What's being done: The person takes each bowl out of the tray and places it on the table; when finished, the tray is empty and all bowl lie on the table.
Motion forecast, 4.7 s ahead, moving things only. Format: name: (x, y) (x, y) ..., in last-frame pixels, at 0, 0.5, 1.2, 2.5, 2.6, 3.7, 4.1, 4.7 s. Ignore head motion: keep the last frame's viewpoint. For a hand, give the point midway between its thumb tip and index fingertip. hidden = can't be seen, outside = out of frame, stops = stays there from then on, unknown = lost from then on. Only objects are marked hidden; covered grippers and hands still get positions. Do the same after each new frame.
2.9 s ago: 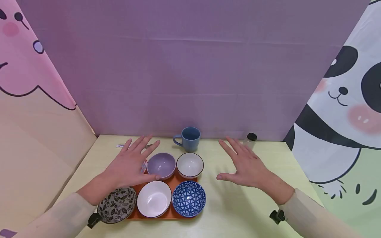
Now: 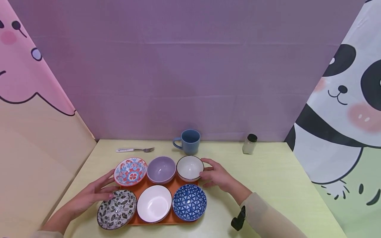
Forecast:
small white bowl with dark rim: (190, 169) (190, 169) (193, 166) (235, 163) (232, 165) (222, 169) stops
purple bowl: (161, 170) (161, 170) (164, 170) (172, 170) (173, 170) (176, 171) stops
red and blue floral bowl: (130, 172) (131, 172) (133, 173) (141, 174) (142, 174) (146, 175) stops
left hand: (111, 180) (111, 180) (113, 180) (119, 182) (119, 182) (121, 178) (119, 171) (119, 171)
right hand: (194, 165) (195, 165) (198, 162) (239, 162) (237, 164) (227, 167) (213, 158) (185, 161)

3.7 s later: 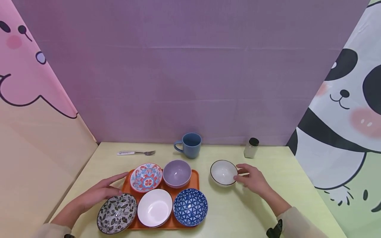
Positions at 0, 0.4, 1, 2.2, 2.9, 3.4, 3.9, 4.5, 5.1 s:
purple bowl: (177, 174) (177, 174) (177, 174) (177, 174) (177, 174) (178, 171) (181, 167) (211, 161) (245, 163)
right hand: (228, 170) (215, 161) (186, 164) (182, 169) (182, 166) (183, 165) (188, 160) (218, 156) (251, 160)

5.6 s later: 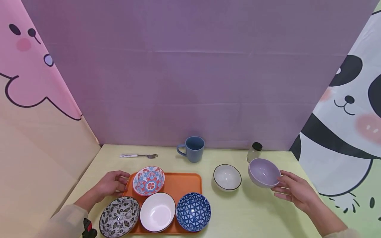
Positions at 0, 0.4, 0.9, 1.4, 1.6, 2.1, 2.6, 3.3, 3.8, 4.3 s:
purple bowl: (264, 173) (263, 179) (260, 181) stops
right hand: (270, 173) (266, 179) (263, 181) (264, 180) (264, 179) (266, 180) (251, 162) (186, 164) (163, 170) (154, 171)

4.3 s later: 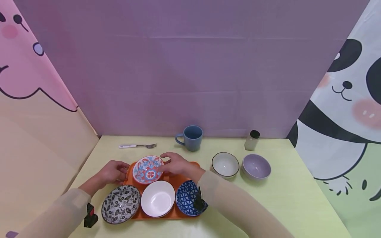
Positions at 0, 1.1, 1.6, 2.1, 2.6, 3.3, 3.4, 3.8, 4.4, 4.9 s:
red and blue floral bowl: (148, 170) (149, 170) (148, 169) (149, 170) (153, 166) (164, 162) (166, 161) (181, 156) (219, 154) (248, 153)
right hand: (153, 162) (154, 165) (154, 165) (155, 163) (159, 160) (171, 155) (174, 155) (189, 151) (225, 151) (254, 153)

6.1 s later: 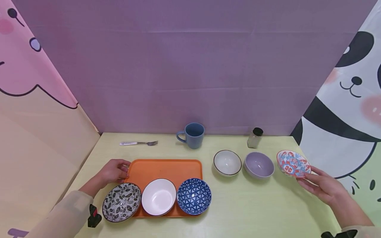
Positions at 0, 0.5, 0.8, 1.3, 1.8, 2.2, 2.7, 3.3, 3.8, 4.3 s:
right hand: (296, 170) (293, 171) (295, 172) (297, 173) (297, 162) (265, 158) (226, 169) (204, 185) (198, 190) (198, 192)

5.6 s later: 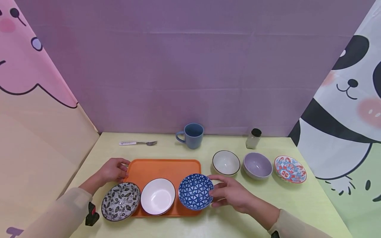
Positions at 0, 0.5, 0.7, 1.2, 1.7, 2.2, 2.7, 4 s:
blue geometric patterned bowl: (196, 192) (210, 187) (216, 189) (227, 194) (227, 196) (226, 196) (228, 197) (228, 202)
right hand: (202, 184) (216, 180) (222, 181) (232, 187) (232, 189) (232, 190) (233, 190) (191, 180)

